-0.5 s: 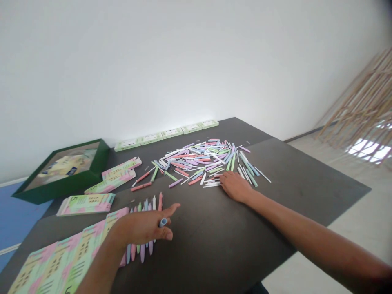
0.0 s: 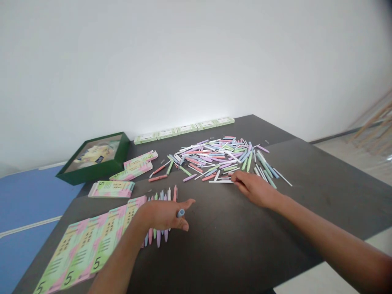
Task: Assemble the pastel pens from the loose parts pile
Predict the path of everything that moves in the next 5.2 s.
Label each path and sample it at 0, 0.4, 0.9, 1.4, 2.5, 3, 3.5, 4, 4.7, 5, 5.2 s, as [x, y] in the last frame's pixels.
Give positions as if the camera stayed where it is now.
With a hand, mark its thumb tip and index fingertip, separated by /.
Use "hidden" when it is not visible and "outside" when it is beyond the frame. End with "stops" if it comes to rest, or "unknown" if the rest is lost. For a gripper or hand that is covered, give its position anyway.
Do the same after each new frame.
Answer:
white pen refill: [220, 182] [213, 192] stops
white pen refill: hidden hidden hidden hidden hidden hidden hidden [217, 173] [209, 183] [201, 195] [199, 195]
left hand: [187, 228]/[192, 200] [187, 227]/[192, 202] [185, 227]/[191, 203] [184, 227]/[191, 206] [188, 232]/[193, 212] [187, 232]/[192, 213] [186, 233]/[191, 212] [187, 232]/[190, 215] [188, 229]/[190, 214] [186, 230]/[184, 223] [186, 229]/[179, 226]
right hand: [236, 184]/[232, 184] [226, 194]/[222, 194] [230, 173]/[228, 172] [218, 169]/[215, 168] [243, 169]/[237, 167] [205, 177]/[206, 173] [211, 171]/[209, 171] [217, 173]/[212, 177] [216, 178]/[211, 180] [202, 191]/[199, 199] [198, 192]/[196, 201]

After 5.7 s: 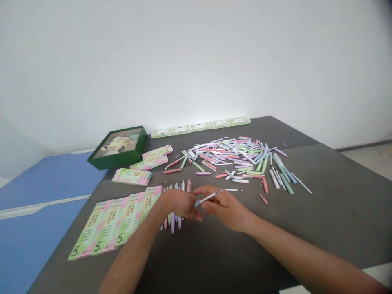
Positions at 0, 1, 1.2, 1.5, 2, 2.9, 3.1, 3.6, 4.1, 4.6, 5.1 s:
white pen refill: [209, 197] [210, 198] [210, 198] [208, 193] [211, 188] [210, 194] [211, 195] [214, 195] [212, 196] [215, 192] [215, 191]
right hand: [202, 206]/[195, 196] [208, 201]/[206, 200] [208, 200]/[206, 200] [208, 191]/[204, 194] [215, 183]/[212, 184] [214, 194]/[209, 194] [213, 197]/[207, 197] [213, 196]/[207, 195] [210, 198]/[201, 196] [218, 192]/[212, 191] [218, 189]/[213, 191]

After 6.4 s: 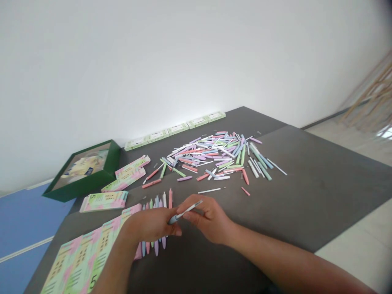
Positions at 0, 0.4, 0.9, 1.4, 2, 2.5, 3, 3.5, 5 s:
white pen refill: [209, 191] [209, 191] [209, 191] [209, 191] [201, 191] [190, 216] [212, 197] [217, 192] [220, 179]
white pen refill: [189, 209] [190, 212] [218, 169] hidden hidden hidden hidden hidden hidden
left hand: [178, 232]/[179, 230] [176, 233]/[178, 231] [177, 231]/[184, 205] [180, 232]/[186, 208] [180, 233]/[186, 207] [179, 235]/[188, 210] [178, 234]/[186, 210] stops
right hand: [186, 215]/[178, 213] [185, 219]/[174, 217] [216, 168]/[220, 174] [219, 183]/[219, 178] [216, 191]/[214, 189] [209, 211]/[207, 211] [226, 195]/[222, 197] [226, 188]/[226, 190] [239, 175]/[242, 179]

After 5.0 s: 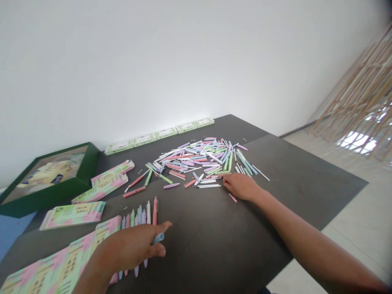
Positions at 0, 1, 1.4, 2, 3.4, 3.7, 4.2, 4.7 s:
light blue pen barrel: [158, 238] [160, 239] [161, 239] [163, 239] [162, 232] [162, 234] [163, 210] [167, 205]
white pen refill: hidden hidden hidden hidden [177, 226] [177, 220] [174, 197] [174, 184]
left hand: [161, 252]/[170, 224] [162, 253]/[170, 225] [164, 252]/[171, 225] [165, 253]/[172, 225] [164, 252]/[162, 244] [164, 253]/[166, 245] [168, 227]/[169, 224] [168, 223]/[171, 208]
right hand: [226, 182]/[229, 186] [224, 180]/[225, 182] [213, 184]/[213, 184] [207, 190]/[207, 189] [165, 234]/[170, 230] [167, 234]/[167, 234] [162, 213]/[160, 209] [169, 195]/[168, 195]

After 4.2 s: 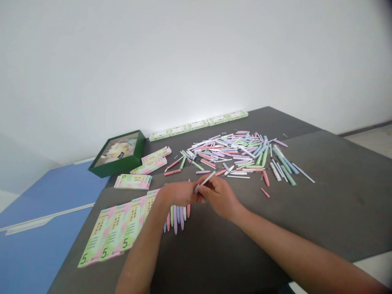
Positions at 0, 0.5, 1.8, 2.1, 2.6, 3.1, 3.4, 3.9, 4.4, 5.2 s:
light blue pen barrel: [197, 189] [200, 186] [191, 193] [190, 190] [189, 192] [188, 193] [188, 194] [189, 195] stops
white pen refill: [208, 179] [208, 169] [195, 186] [196, 183] [194, 184] [193, 185] [194, 185] [195, 187] [196, 188] [198, 190]
left hand: [201, 203]/[201, 201] [201, 200]/[203, 189] [194, 202]/[192, 204] [192, 200]/[188, 205] unknown
right hand: [198, 189]/[197, 186] [203, 177]/[202, 177] [194, 195]/[193, 192] [193, 194]/[191, 188] [259, 166]/[259, 168] [258, 171]/[258, 170] [258, 171]/[256, 170] [253, 171]/[252, 169] [229, 178]/[228, 176] [231, 185]/[231, 185]

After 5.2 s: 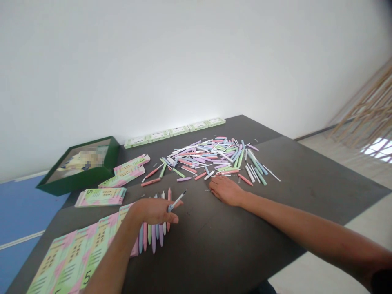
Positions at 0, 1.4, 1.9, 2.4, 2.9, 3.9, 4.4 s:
tiny metal spring: hidden hidden [195, 180] [192, 189] [191, 191] [188, 193] [180, 189]
left hand: [177, 219]/[181, 207] [178, 223]/[183, 207] [179, 224]/[184, 212] [179, 225]/[185, 214] [178, 225]/[186, 211] [178, 225]/[182, 217] [175, 217]/[179, 208]
right hand: [212, 191]/[212, 191] [205, 196]/[204, 193] [198, 183]/[200, 185] [196, 184]/[197, 189] [195, 187]/[195, 188] [191, 195]/[192, 195] [240, 186]/[237, 184]

